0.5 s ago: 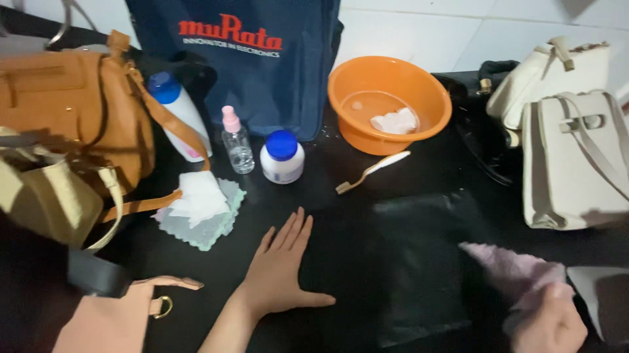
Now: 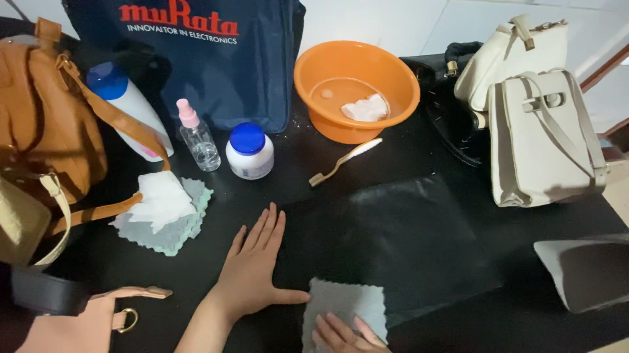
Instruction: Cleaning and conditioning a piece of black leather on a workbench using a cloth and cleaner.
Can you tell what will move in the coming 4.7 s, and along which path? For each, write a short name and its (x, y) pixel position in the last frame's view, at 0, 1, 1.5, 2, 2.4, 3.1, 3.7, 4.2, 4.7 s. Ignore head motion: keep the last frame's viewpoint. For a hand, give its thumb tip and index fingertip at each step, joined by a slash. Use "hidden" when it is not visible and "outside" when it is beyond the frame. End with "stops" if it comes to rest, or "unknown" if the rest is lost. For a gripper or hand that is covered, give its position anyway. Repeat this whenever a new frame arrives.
grey and pink cleaning cloth: (346, 309) (312, 242) (379, 213) (353, 260) (472, 242) (354, 307) (311, 259) (308, 274) (303, 254)
left hand: (309, 298)/(282, 214) (305, 305)/(278, 217) (306, 304)/(278, 216) (308, 303)/(280, 216) (310, 301)/(281, 216) (307, 303)/(281, 217) (291, 272)/(283, 222) (285, 253)/(290, 228) (283, 237)/(294, 241)
right hand: (360, 316)/(329, 310) (294, 252)/(283, 223) (351, 229)/(364, 190) (356, 270)/(342, 242) (445, 234)/(468, 220) (338, 329)/(338, 315) (295, 275)/(285, 253) (339, 240)/(320, 247) (324, 240)/(318, 232)

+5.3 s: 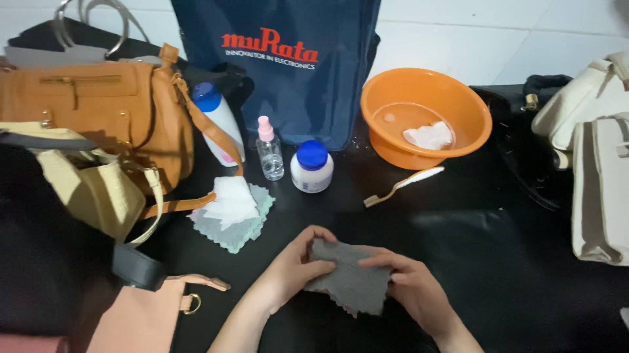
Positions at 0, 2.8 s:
grey and pink cleaning cloth: (349, 277) (219, 266)
black leather piece: (449, 275) (388, 298)
left hand: (332, 263)/(332, 245) (210, 273)/(291, 264)
right hand: (384, 269)/(358, 263) (487, 293)/(482, 292)

